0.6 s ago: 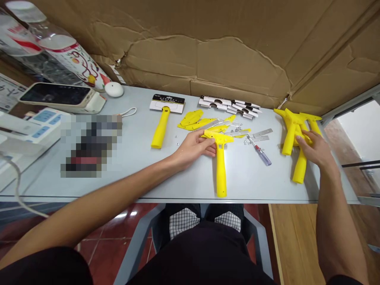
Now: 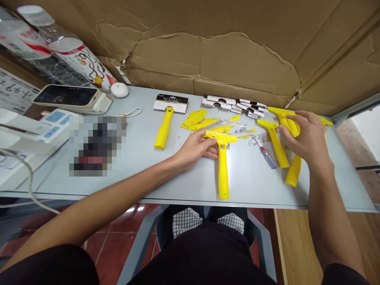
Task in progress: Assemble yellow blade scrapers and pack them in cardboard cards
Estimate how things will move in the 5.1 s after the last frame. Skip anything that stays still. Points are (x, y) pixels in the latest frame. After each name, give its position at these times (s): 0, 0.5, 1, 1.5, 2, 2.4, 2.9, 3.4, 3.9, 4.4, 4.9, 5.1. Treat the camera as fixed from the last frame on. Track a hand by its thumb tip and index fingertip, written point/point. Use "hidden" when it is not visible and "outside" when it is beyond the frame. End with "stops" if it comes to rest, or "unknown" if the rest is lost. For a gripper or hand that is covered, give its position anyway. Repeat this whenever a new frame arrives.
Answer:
yellow scraper handle: (223, 165) (223, 164) (222, 163) (222, 166) (223, 168) (223, 170) (224, 174) (224, 174) (223, 174) (224, 175) (225, 173) (225, 170)
metal scraper blade: hidden hidden hidden hidden (240, 133) (240, 128) (235, 140) (241, 138) (253, 140) (227, 141) stops
left hand: (217, 140)/(218, 138) (219, 142)/(220, 141) (217, 142)/(219, 142) (218, 144)/(224, 146) (219, 147)/(224, 148) (221, 147)/(225, 149) (224, 153)/(226, 156) (224, 153)/(226, 157) (224, 153)/(226, 157) (225, 153)/(226, 156) (224, 151)/(225, 154) (224, 149)/(226, 153)
right hand: (281, 126)/(285, 118) (245, 142)/(240, 142) (242, 142)/(235, 145) (246, 138)/(242, 133) (247, 136)/(242, 136) (244, 135)/(242, 135) (237, 143)/(234, 143) (236, 147)/(245, 136) (244, 140)/(248, 145) (233, 146)/(230, 139) (231, 142)/(232, 142) (231, 142)/(232, 142)

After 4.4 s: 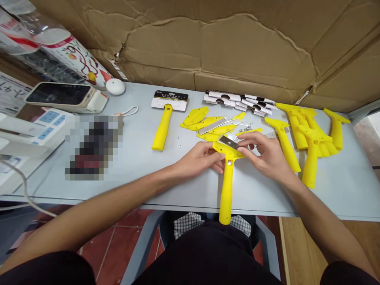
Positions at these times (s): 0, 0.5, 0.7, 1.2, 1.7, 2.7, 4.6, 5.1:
yellow scraper handle: (227, 180) (228, 178) (229, 176) (231, 175) (226, 178) (228, 175) (233, 173) (233, 174)
metal scraper blade: (232, 143) (230, 142) (232, 141) (229, 140) (226, 139) (227, 139) (231, 139) (240, 141)
yellow plastic clamp plate: hidden hidden hidden hidden hidden hidden (197, 111) (215, 126)
left hand: (228, 156)/(230, 159) (227, 154)/(229, 157) (228, 152)/(229, 156) (231, 150)/(231, 152) (219, 136)/(226, 142) (219, 138)/(221, 141) (193, 115)/(199, 113) (231, 142)/(240, 146)
right hand: (238, 148)/(235, 141) (236, 145)/(236, 144) (235, 145)/(237, 143) (234, 142)/(235, 141) (240, 139)/(237, 139) (239, 143)/(243, 141) (242, 142)/(245, 139) (242, 141)/(245, 140)

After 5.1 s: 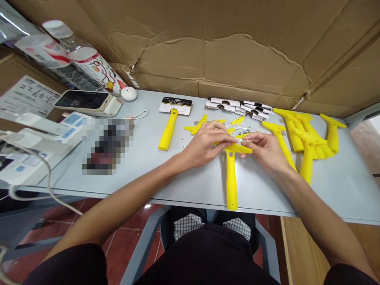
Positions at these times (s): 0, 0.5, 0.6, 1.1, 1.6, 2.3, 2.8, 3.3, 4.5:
yellow scraper handle: (231, 173) (232, 172) (232, 172) (233, 170) (234, 170) (235, 169) (238, 169) (237, 170) (234, 169)
metal scraper blade: (237, 142) (236, 140) (236, 139) (235, 137) hidden hidden hidden (235, 136) (234, 134)
yellow plastic clamp plate: (216, 128) (235, 144) (230, 143) (234, 143) (233, 141) (236, 141) (237, 142) (236, 141) (234, 140)
left hand: (229, 143)/(237, 146) (227, 143)/(233, 141) (227, 143)/(232, 139) (226, 140)/(226, 139) (226, 138)/(222, 134) (225, 138)/(225, 134) (225, 141)/(227, 138) (226, 140)/(224, 137) (223, 136)/(224, 140)

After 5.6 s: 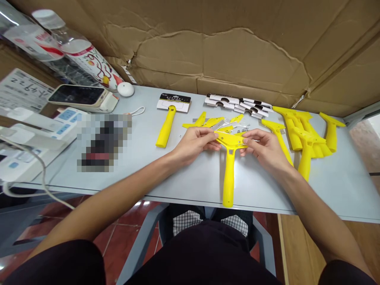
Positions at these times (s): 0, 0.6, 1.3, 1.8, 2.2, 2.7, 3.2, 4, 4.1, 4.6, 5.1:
right hand: (241, 140)/(242, 138) (243, 137)/(241, 136) (241, 141)/(242, 136) (241, 141)/(243, 135) (242, 139)/(241, 136) (242, 139)/(241, 136) (239, 142)/(239, 140) (236, 149)/(238, 143) (236, 149)/(238, 142) (239, 144)/(240, 144) (237, 147)/(239, 143)

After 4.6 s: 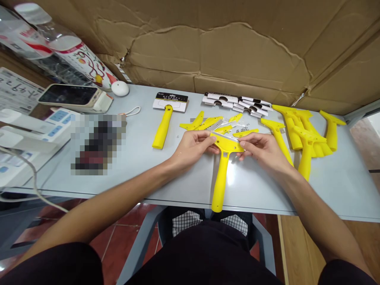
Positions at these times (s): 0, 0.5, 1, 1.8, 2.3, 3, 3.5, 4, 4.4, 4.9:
yellow plastic clamp plate: (227, 144) (226, 144) (225, 147) (229, 140) (259, 124) (245, 137) (252, 143) (248, 132) (263, 161) (262, 161)
left hand: (219, 137)/(221, 142) (220, 135)/(221, 141) (228, 143)/(226, 146) (226, 141)/(228, 142) (226, 140)/(227, 141) (225, 141)/(227, 140) (223, 137)/(225, 143) (218, 134)/(222, 141) (219, 133)/(222, 139) (223, 137)/(226, 142)
right hand: (238, 145)/(239, 144) (236, 148)/(238, 143) (233, 148)/(234, 144) (234, 144)/(234, 139) (262, 127)/(265, 127) (241, 144)/(241, 145) (239, 145)/(239, 147) (254, 132)/(254, 127) (241, 142)/(243, 143) (238, 147)/(241, 148)

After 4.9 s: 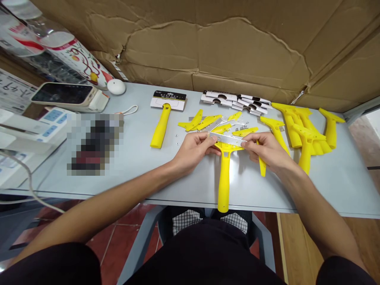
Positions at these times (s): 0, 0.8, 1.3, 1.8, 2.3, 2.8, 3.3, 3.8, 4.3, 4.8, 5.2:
yellow scraper handle: (224, 172) (228, 172) (228, 171) (230, 175) (230, 171) (230, 170) (232, 172) (234, 174) (233, 176) (224, 177) (222, 176)
yellow plastic clamp plate: (262, 160) (260, 158) (257, 160) (256, 161) (263, 156) (252, 141) (236, 146) (230, 145) (229, 146) (229, 145) (225, 144)
left hand: (222, 136)/(225, 141) (217, 136)/(218, 134) (217, 137)/(217, 136) (218, 140)/(219, 141) (215, 137)/(217, 138) (216, 136)/(217, 136) (218, 139)/(219, 138) (219, 141)/(221, 139) (220, 142)/(223, 141) (227, 151)/(226, 145) (229, 152)/(229, 143)
right hand: (237, 146)/(240, 147) (240, 144)/(241, 146) (235, 141)/(241, 148) (235, 144)/(243, 150) (250, 127)/(268, 139) (250, 143)/(257, 140) (237, 140)/(238, 141) (235, 138)/(237, 140) (230, 145)/(235, 138) (228, 146)/(236, 140) (232, 143)/(233, 140)

